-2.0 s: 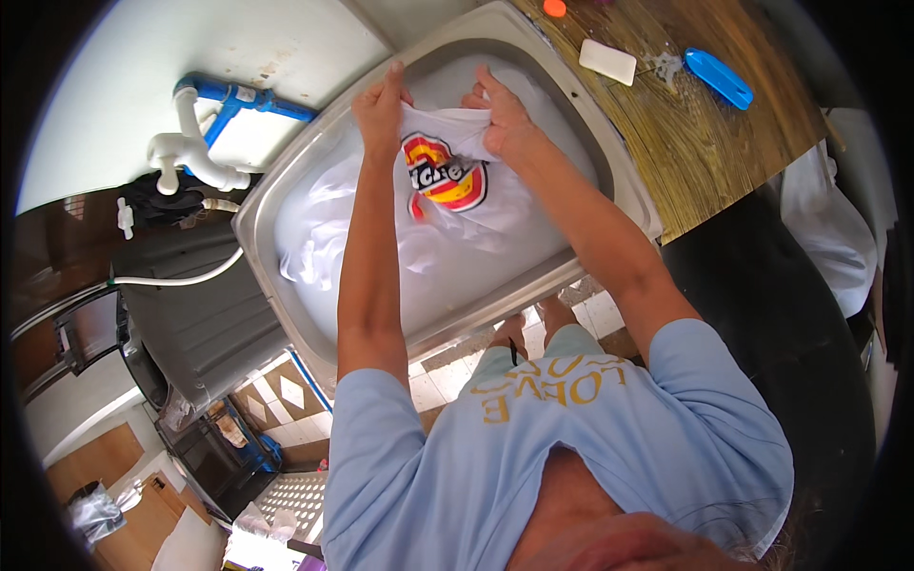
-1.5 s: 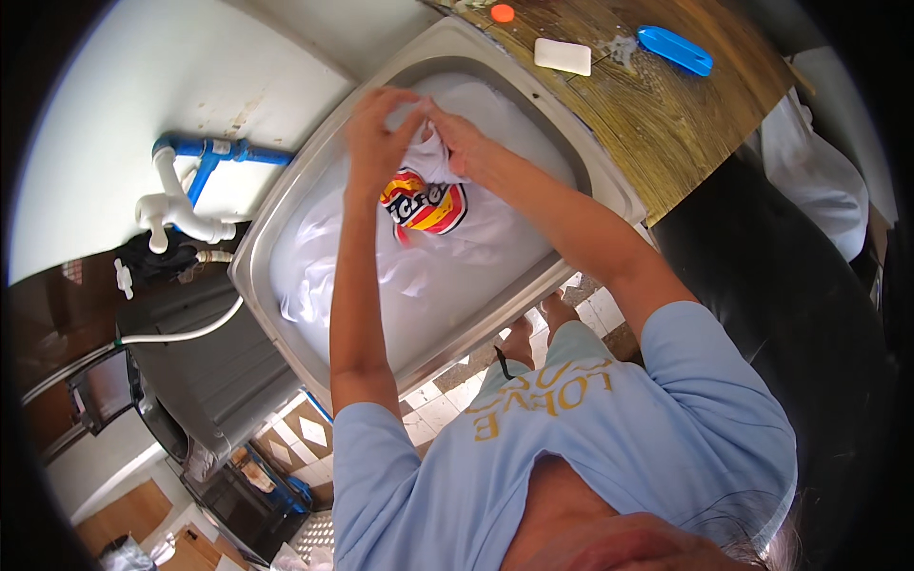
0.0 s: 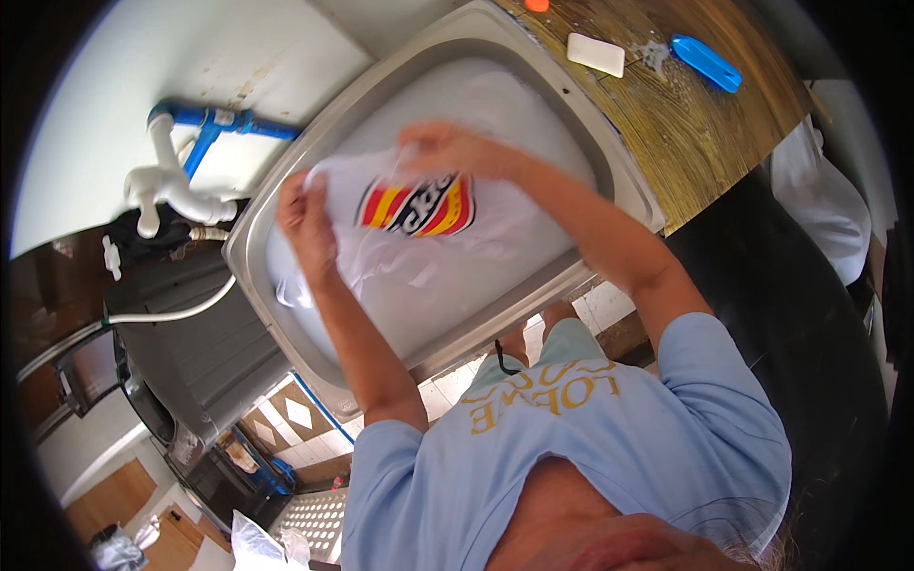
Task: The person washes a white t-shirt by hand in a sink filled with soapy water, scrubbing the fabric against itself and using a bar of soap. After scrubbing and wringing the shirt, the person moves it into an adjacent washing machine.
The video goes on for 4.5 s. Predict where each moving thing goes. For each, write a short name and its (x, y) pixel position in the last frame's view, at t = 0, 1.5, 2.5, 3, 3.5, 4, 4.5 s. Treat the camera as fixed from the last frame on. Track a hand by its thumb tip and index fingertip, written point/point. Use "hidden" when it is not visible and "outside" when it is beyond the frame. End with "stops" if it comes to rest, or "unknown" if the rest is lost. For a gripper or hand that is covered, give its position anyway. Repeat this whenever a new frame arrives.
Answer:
white t-shirt with red and yellow logo: (411, 211) (451, 198) (410, 209) (386, 239) (365, 244) (364, 249) (368, 242)
left hand: (319, 177)/(314, 171) (428, 101)/(427, 110) (314, 185)/(324, 198) (285, 269)/(289, 268) (270, 272)/(273, 272) (289, 268)/(286, 256) (250, 280)/(256, 263)
right hand: (403, 168)/(400, 163) (414, 110)/(405, 118) (398, 91)/(393, 113) (310, 158)/(325, 158) (281, 157)/(299, 155) (288, 132)/(311, 129) (282, 66)/(313, 66)

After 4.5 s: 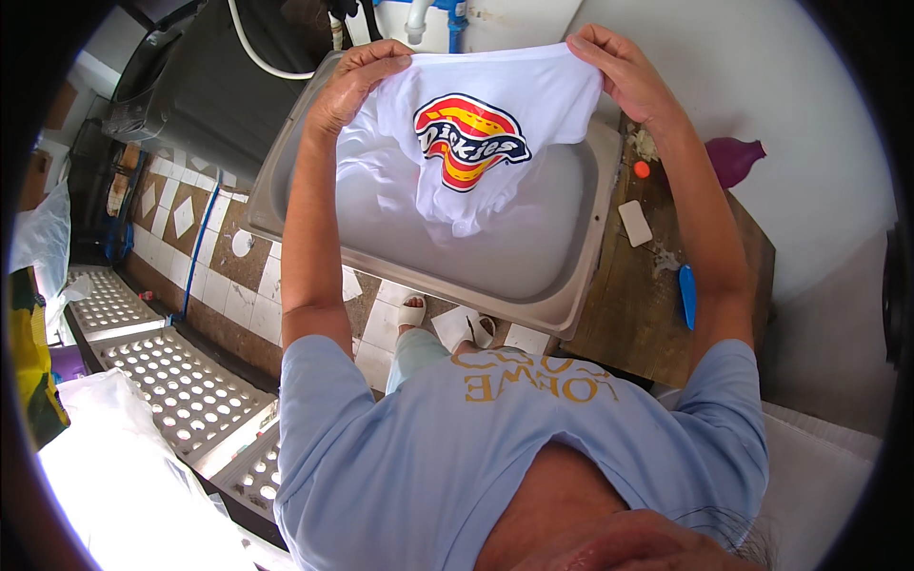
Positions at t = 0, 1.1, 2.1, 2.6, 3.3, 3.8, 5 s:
white t-shirt with red and yellow logo: (474, 131) (501, 169) (492, 198) (513, 185) (502, 180) (497, 179) (502, 191)
left hand: (403, 62)/(413, 63) (503, 85)/(519, 100) (508, 146)/(495, 140) (583, 142)/(576, 156) (511, 92)/(493, 116) (494, 118)/(482, 127) (554, 143)/(537, 154)
right hand: (572, 41)/(575, 56) (547, 127)/(536, 124) (532, 155)/(537, 157) (542, 131)/(535, 122) (564, 120)/(544, 131) (535, 132)/(540, 143) (546, 136)/(530, 137)

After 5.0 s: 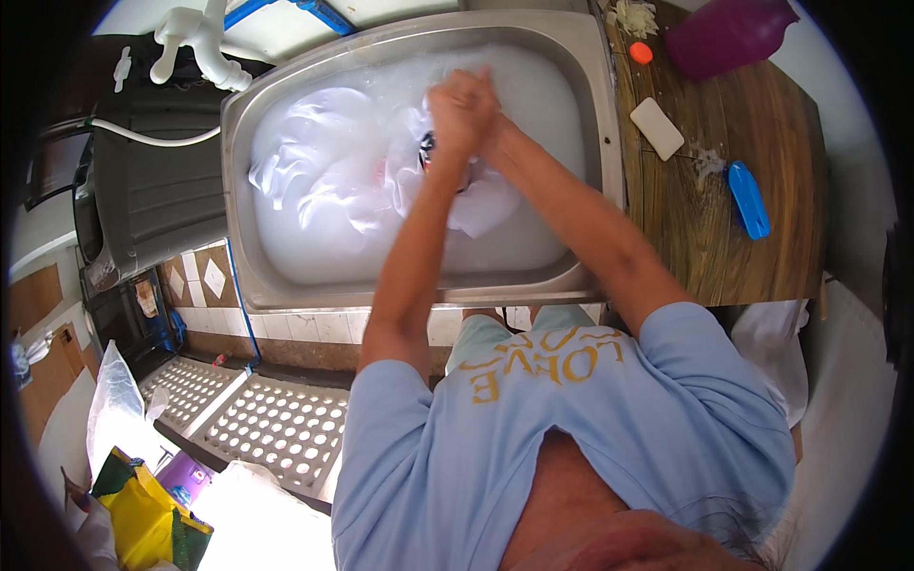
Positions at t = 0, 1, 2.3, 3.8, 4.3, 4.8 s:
white t-shirt with red and yellow logo: (460, 164) (423, 139) (449, 159) (473, 172) (477, 164) (480, 163)
left hand: (495, 76)/(482, 98) (291, 83)/(316, 118) (386, 177)/(373, 152) (412, 194)/(402, 172) (449, 163)/(442, 147) (454, 163)/(452, 153)
right hand: (480, 73)/(460, 85) outside/(460, 7) (523, 138)/(523, 118) (588, 116)/(552, 103) (595, 115)/(506, 102) (584, 113)/(506, 100)

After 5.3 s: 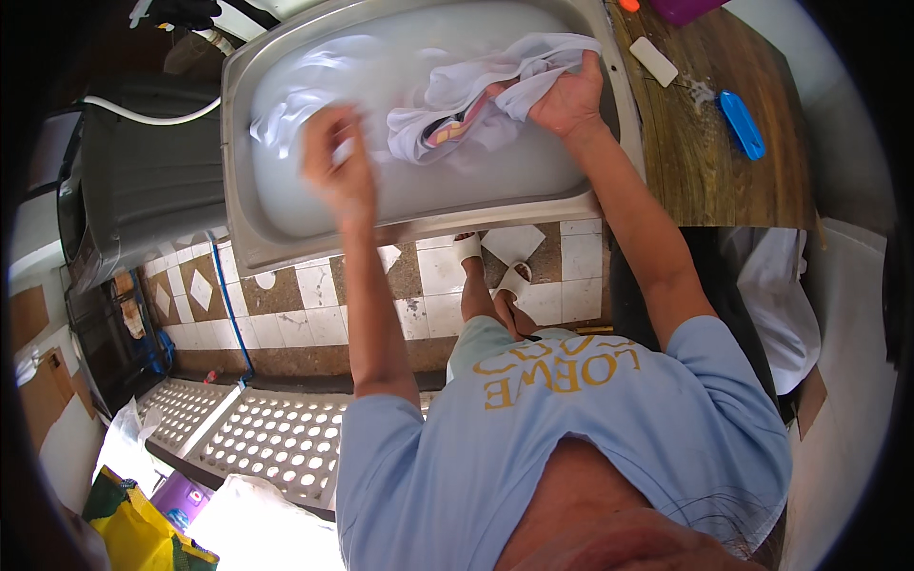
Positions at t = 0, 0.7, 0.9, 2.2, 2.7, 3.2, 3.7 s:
white t-shirt with red and yellow logo: (478, 100) (478, 102) (475, 102) (477, 98) (478, 88) (476, 114) (477, 67)
left hand: (355, 116)/(353, 108) (364, 361)/(349, 348) (354, 345)/(334, 341) (434, 151)/(402, 124) (434, 38)/(427, 26) (436, 81)/(436, 69) (389, 83)/(390, 64)
right hand: (593, 43)/(521, 39) (590, 41)/(522, 41) (585, 36)/(519, 37) (594, 40)/(525, 30) (524, 40)/(518, 15) (502, 66)/(504, 57) (576, 37)/(568, 28)

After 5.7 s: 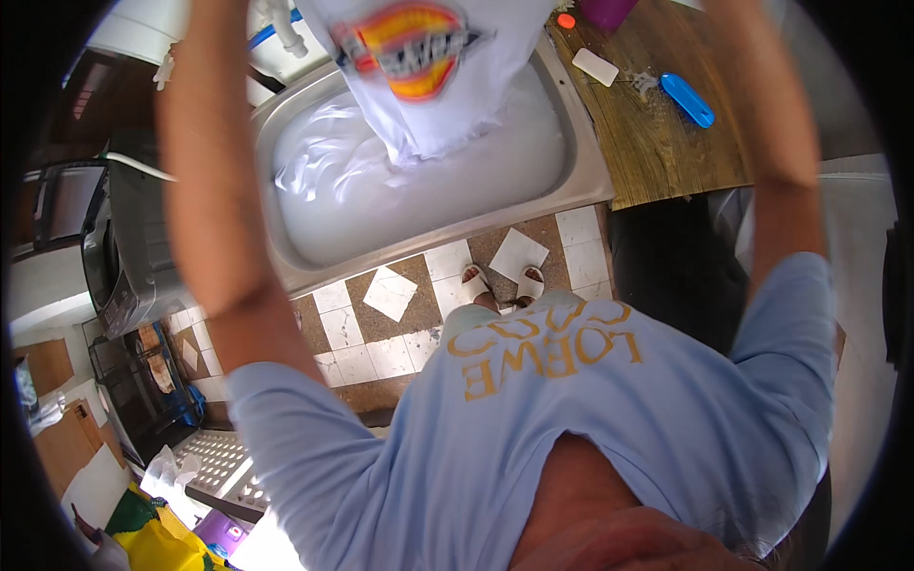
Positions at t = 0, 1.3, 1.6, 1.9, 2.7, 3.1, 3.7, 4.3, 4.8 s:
white t-shirt with red and yellow logo: (426, 64) (456, 124) (458, 106) (462, 114) (470, 85) (468, 92) (465, 102) (470, 131) (450, 104)
right hand: outside (484, 69)/(466, 76) (509, 57)/(496, 66) (452, 106)/(456, 108) (482, 72)/(460, 80) (473, 85)/(454, 89) (482, 121)/(499, 117) (498, 64)/(498, 53) (516, 29)/(512, 39)

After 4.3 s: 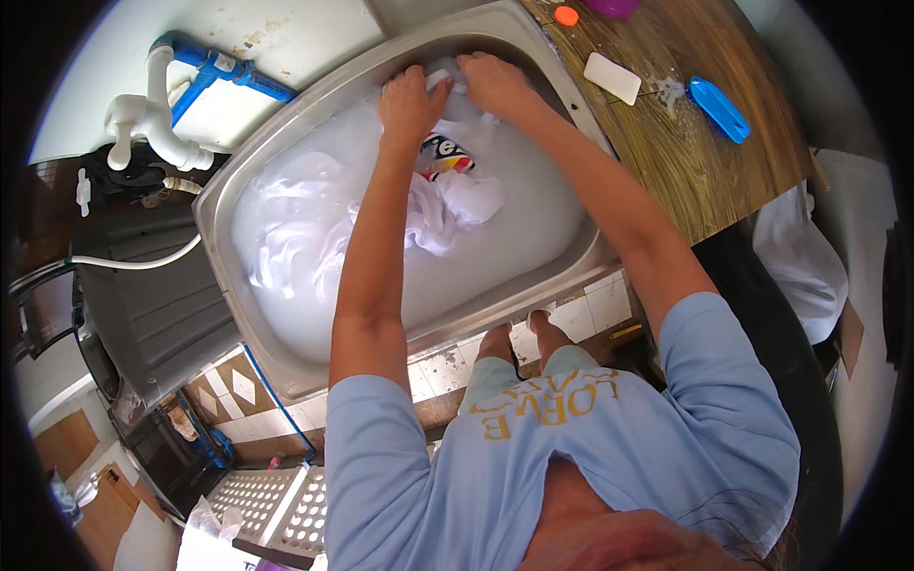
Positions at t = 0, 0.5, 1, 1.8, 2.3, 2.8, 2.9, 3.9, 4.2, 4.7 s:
white t-shirt with red and yellow logo: (450, 171) (417, 156) (460, 188) (398, 58) (436, 104) (418, 154) (406, 141) (436, 166) (439, 192) (437, 186)
left hand: (443, 84)/(421, 81) (309, 99)/(338, 106) (418, 124)/(409, 116) (478, 128)/(391, 82) (413, 17)/outside (398, 189)/(337, 124) (416, 200)/(338, 148) (444, 241)/(388, 186) (385, 182)/(394, 165) (408, 158)/(394, 162)
right hand: (468, 78)/(465, 63) (484, 35)/(480, 47) (461, 112)/(444, 89) unknown

